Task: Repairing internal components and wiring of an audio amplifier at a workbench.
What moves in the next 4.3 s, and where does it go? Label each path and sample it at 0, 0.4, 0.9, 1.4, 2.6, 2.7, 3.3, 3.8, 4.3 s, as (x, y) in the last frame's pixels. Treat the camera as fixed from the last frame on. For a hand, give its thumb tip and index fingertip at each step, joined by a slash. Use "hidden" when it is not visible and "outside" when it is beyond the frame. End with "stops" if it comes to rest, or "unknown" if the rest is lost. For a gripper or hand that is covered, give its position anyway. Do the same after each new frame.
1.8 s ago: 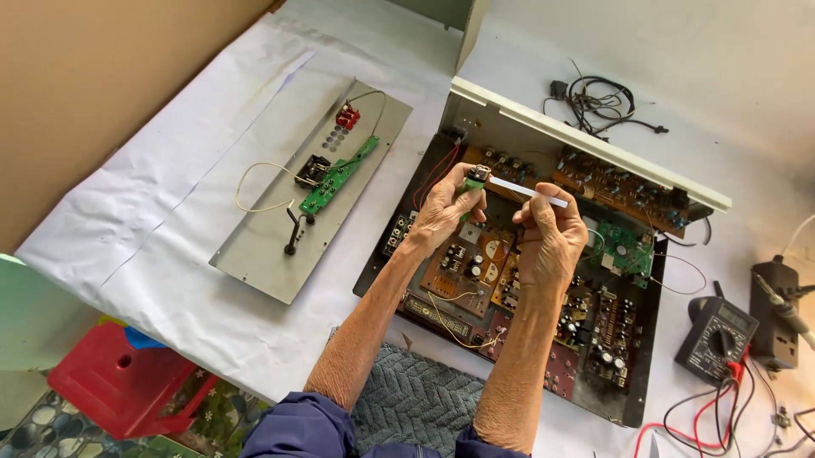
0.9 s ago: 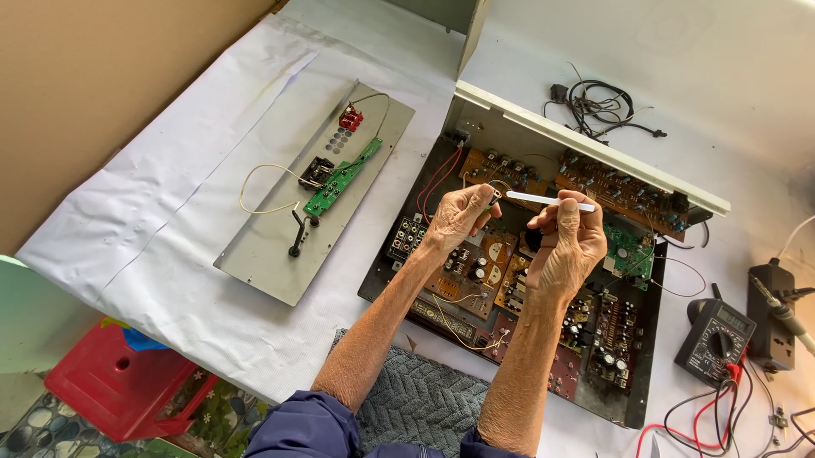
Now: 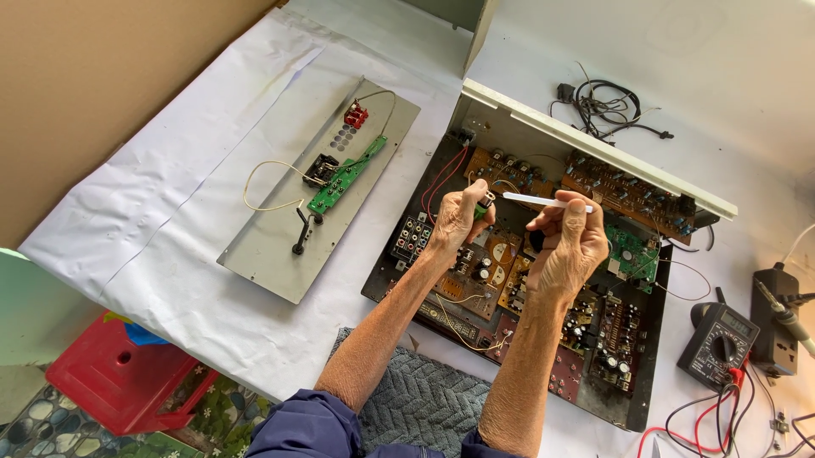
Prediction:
white hot glue stick: (548, 202) (566, 202) (566, 202) (561, 202) (546, 200) (555, 200) (544, 201) (550, 200) (537, 199)
left hand: (485, 182)/(495, 221) (499, 191)/(516, 201) (509, 203)/(513, 200) (508, 200)/(499, 217) (505, 209)/(492, 222) (508, 210)/(495, 225) (506, 207)/(493, 220) (503, 204)/(488, 224) (498, 212)/(490, 221)
right hand: (580, 203)/(562, 198) (600, 209)/(582, 201) (596, 207)/(582, 201) (591, 207)/(578, 200) (577, 201)/(564, 198) (584, 203)/(571, 199) (572, 200)/(561, 197) (581, 202)/(566, 198) (565, 199)/(554, 196)

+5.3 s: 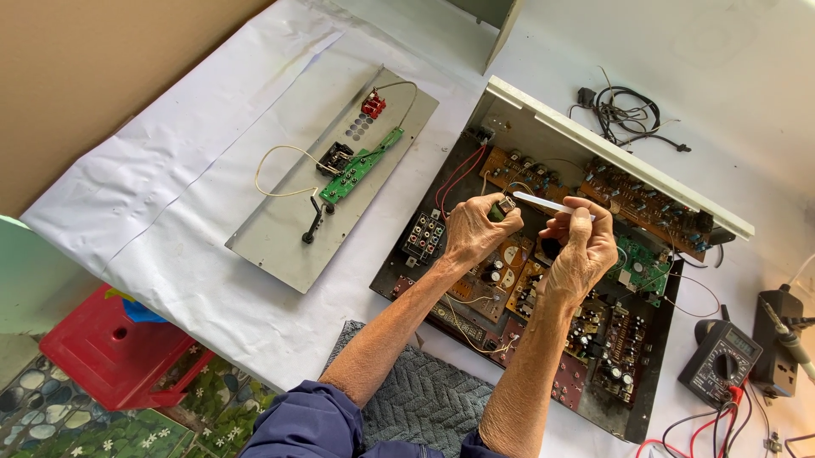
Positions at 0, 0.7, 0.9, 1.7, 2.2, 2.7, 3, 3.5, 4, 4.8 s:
green lighter: (497, 212) (495, 211) (493, 211) (491, 210) (491, 209) (491, 209) (491, 209) (490, 208) (488, 207) (402, 187)
white hot glue stick: (554, 205) (550, 204) (549, 204) (547, 204) (546, 205) (547, 204) (547, 204) (543, 203) (542, 203) (527, 216)
left hand: (514, 212)/(502, 221) (513, 212)/(501, 220) (513, 211)/(501, 219) (509, 209)/(497, 218) (507, 209)/(497, 217) (507, 209)/(497, 218) (507, 209)/(496, 218) (506, 208)/(496, 216) (505, 206)/(495, 216) (398, 193)/(394, 188)
right hand: (582, 208)/(568, 204) (575, 209)/(563, 202) (574, 210)/(563, 203) (572, 209)/(560, 203) (573, 209)/(561, 202) (577, 206)/(562, 203) (575, 206)/(562, 202) (569, 205)/(558, 200) (568, 206)/(556, 201) (551, 211)/(540, 211)

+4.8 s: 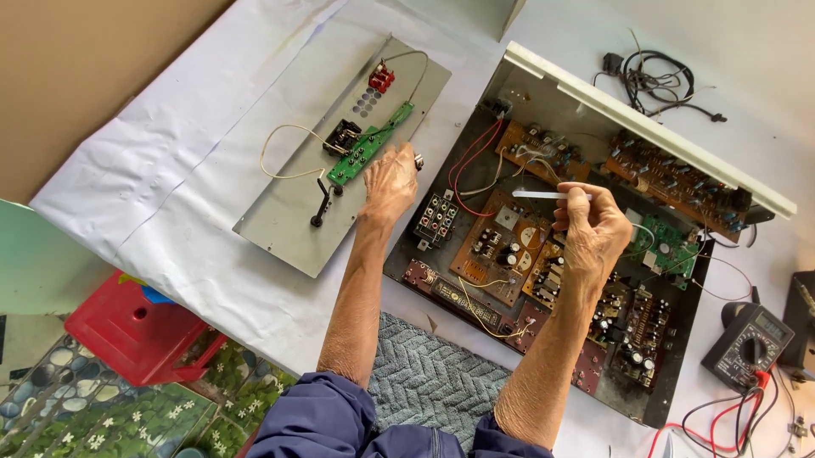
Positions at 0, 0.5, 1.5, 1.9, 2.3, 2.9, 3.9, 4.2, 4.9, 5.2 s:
green lighter: (415, 164) (403, 189) stops
white hot glue stick: (550, 195) (543, 191) (529, 191) (528, 189) (533, 189) (526, 192) stops
left hand: (411, 171)/(407, 165) (486, 208)/(486, 202) (485, 207)/(480, 202) (485, 206)/(482, 202) (485, 207)/(484, 201) (481, 215)/(483, 205) (483, 211)/(484, 204) (485, 211)/(484, 201) stops
right hand: (576, 188)/(565, 189) (562, 184)/(555, 183) (543, 185)/(535, 185) (541, 184)/(533, 182) (544, 184)/(537, 183) (538, 185)/(530, 184) stops

